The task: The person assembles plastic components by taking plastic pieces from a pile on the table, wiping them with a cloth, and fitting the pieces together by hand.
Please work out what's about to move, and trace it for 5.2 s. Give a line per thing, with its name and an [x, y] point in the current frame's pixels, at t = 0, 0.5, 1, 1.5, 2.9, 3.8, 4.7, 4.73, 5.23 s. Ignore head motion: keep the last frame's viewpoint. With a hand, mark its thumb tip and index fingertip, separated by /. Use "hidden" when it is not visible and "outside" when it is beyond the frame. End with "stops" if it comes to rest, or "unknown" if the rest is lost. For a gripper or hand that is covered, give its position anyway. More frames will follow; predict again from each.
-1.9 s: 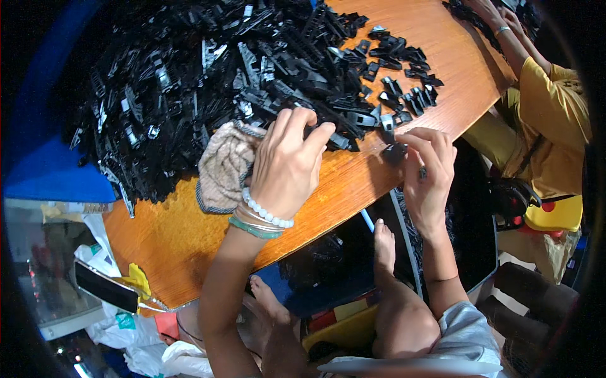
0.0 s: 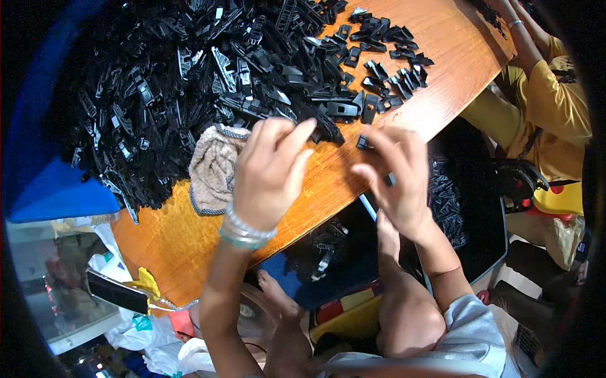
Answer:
long black plastic piece: hidden [312, 177] [275, 223] [280, 208] hidden hidden hidden hidden hidden
small black plastic clip: [365, 143] [374, 159] [362, 178] [335, 182] hidden hidden hidden hidden hidden
long black plastic piece: [336, 109] [336, 109] [336, 109] [336, 109] [330, 99] [304, 203] [314, 189] [314, 188] hidden
small black plastic clip: hidden hidden hidden hidden hidden [350, 133] [326, 186] [327, 185] hidden
left hand: [306, 151]/[310, 123] [304, 213]/[316, 193] [264, 212]/[273, 188] [275, 204]/[274, 196] [314, 109]/[316, 90] [288, 205]/[286, 188] [315, 195]/[309, 183] [316, 195]/[309, 183] [277, 118]/[289, 99]
right hand: [356, 166]/[367, 132] [374, 167]/[374, 145] [365, 174]/[353, 167] [338, 189]/[334, 167] [349, 125]/[348, 109] [351, 146]/[353, 128] [337, 191]/[330, 177] [336, 190]/[331, 177] [327, 156]/[329, 137]

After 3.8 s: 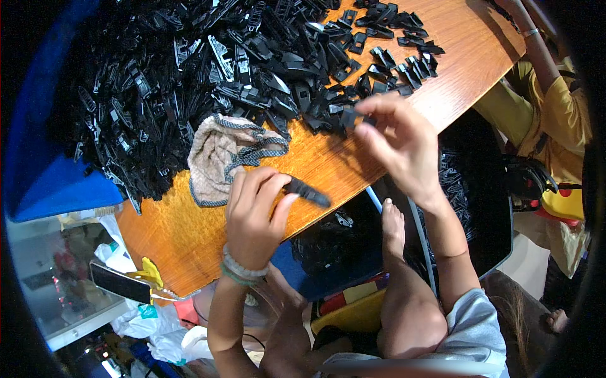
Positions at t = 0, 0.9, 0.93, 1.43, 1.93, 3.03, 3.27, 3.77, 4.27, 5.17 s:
long black plastic piece: [305, 192] [315, 177] [315, 175] hidden hidden hidden hidden hidden hidden hidden
small black plastic clip: [354, 118] [329, 174] [329, 172] hidden hidden hidden hidden hidden hidden hidden
long black plastic piece: hidden hidden hidden [301, 100] [294, 186] hidden hidden hidden hidden hidden
small black plastic clip: hidden hidden hidden [332, 124] [347, 121] hidden hidden hidden hidden hidden
long black plastic piece: hidden hidden hidden hidden [246, 99] [246, 99] [249, 101] [274, 195] [284, 200] hidden
small black plastic clip: hidden hidden hidden hidden hidden hidden [318, 132] [333, 134] [308, 188] hidden
left hand: [288, 193]/[286, 176] [317, 183]/[311, 170] [317, 183]/[311, 170] [277, 102]/[289, 81] [283, 214]/[290, 200] [236, 116]/[239, 97] [238, 105]/[249, 86] [277, 217]/[275, 201] [272, 212]/[268, 202] [227, 107]/[216, 111]
right hand: [355, 131]/[358, 112] [339, 179]/[333, 165] [339, 179]/[333, 164] [329, 142]/[331, 121] [343, 132]/[335, 120] [307, 193]/[303, 171] [320, 137]/[321, 120] [336, 146]/[337, 125] [321, 195]/[310, 178] [331, 160]/[332, 144]

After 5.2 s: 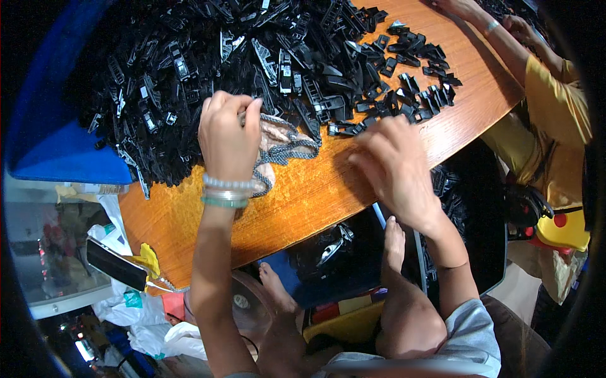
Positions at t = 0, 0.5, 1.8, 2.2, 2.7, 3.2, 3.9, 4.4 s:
long black plastic piece: hidden [242, 108] [242, 232] [275, 215] [276, 214] hidden hidden hidden
small black plastic clip: hidden [374, 141] [379, 139] [304, 201] [288, 211] hidden hidden hidden
long black plastic piece: hidden hidden hidden hidden hidden hidden [304, 113] [309, 179]
small black plastic clip: hidden hidden hidden hidden hidden hidden [360, 131] [372, 149]
left hand: [263, 106]/[251, 107] [244, 124]/[235, 122] [245, 252]/[226, 239] [261, 220]/[250, 209] [272, 220]/[265, 211] [317, 180]/[310, 150] [308, 118]/[308, 109] [307, 193]/[309, 185]
right hand: [355, 169]/[359, 155] [371, 147]/[374, 137] [378, 154]/[369, 132] [311, 212]/[306, 191] [300, 218]/[292, 203] [363, 152]/[361, 139] [364, 145]/[372, 137] [386, 151]/[372, 135]

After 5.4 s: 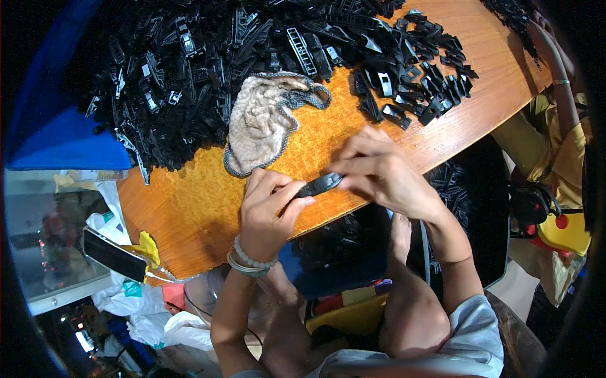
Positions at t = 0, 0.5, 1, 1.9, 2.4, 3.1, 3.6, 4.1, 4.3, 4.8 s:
long black plastic piece: [365, 96] [365, 96] [339, 164] [315, 177] [297, 182] hidden hidden hidden hidden hidden
small black plastic clip: [396, 116] [396, 116] [394, 134] [372, 153] [325, 169] hidden hidden hidden hidden hidden
left hand: [309, 199]/[302, 182] [338, 125]/[351, 105] [332, 198]/[343, 179] [314, 179]/[314, 165] [286, 194]/[281, 181] [290, 211]/[278, 179] [327, 151]/[330, 106] [323, 174]/[318, 142] [344, 187]/[327, 163] [343, 228]/[328, 180]
right hand: [339, 186]/[333, 171] [384, 144]/[389, 133] [389, 144]/[392, 118] [379, 165]/[379, 143] [334, 177]/[328, 157] [325, 225]/[312, 192] [306, 21]/[313, 1] [281, 68]/[281, 41] [323, 46]/[326, 41] outside/[346, 1]

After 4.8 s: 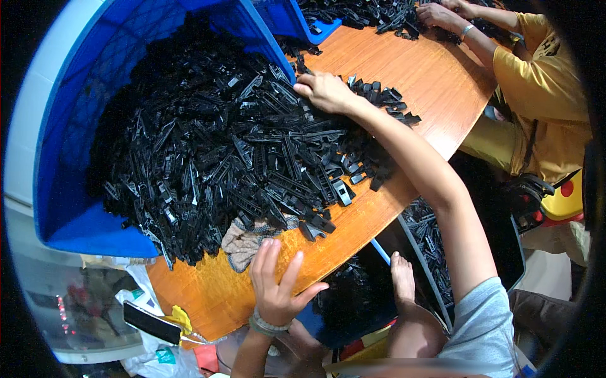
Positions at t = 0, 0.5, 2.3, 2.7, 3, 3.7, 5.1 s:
small black plastic clip: hidden hidden [334, 259] [347, 251] [344, 256] hidden hidden
left hand: [328, 285]/[304, 253] [326, 311]/[307, 287] [319, 271]/[312, 258] [320, 272]/[314, 259] [320, 271]/[312, 258] [282, 213]/[270, 212] [268, 252]/[254, 240]
right hand: [292, 86]/[299, 85] [396, 86]/[390, 71] [343, 266]/[331, 249] [354, 256]/[347, 244] [352, 265]/[343, 248] [333, 240]/[332, 220] [329, 267]/[321, 249]

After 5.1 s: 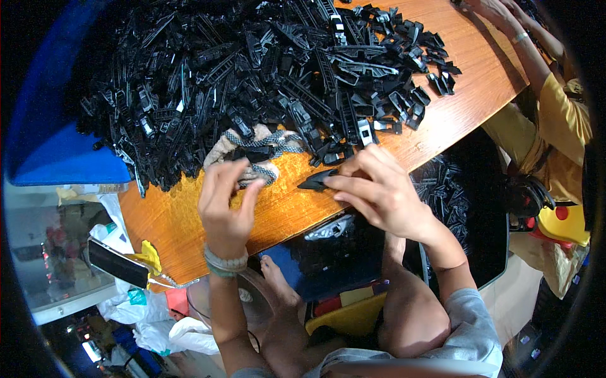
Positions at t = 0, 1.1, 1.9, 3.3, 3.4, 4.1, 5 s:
long black plastic piece: [251, 153] [288, 220] hidden hidden hidden hidden hidden
small black plastic clip: [318, 180] [307, 202] hidden hidden hidden hidden hidden
left hand: [259, 182]/[245, 165] [281, 231]/[275, 212] [274, 227]/[269, 207] [278, 227]/[273, 213] [279, 227]/[274, 213] [281, 228]/[279, 216] [278, 237]/[268, 209]
right hand: [335, 210]/[330, 186] [308, 216]/[297, 191] [320, 242]/[310, 217] [324, 211]/[319, 189] [321, 216]/[315, 194] [334, 214]/[326, 196] [316, 245]/[311, 223]

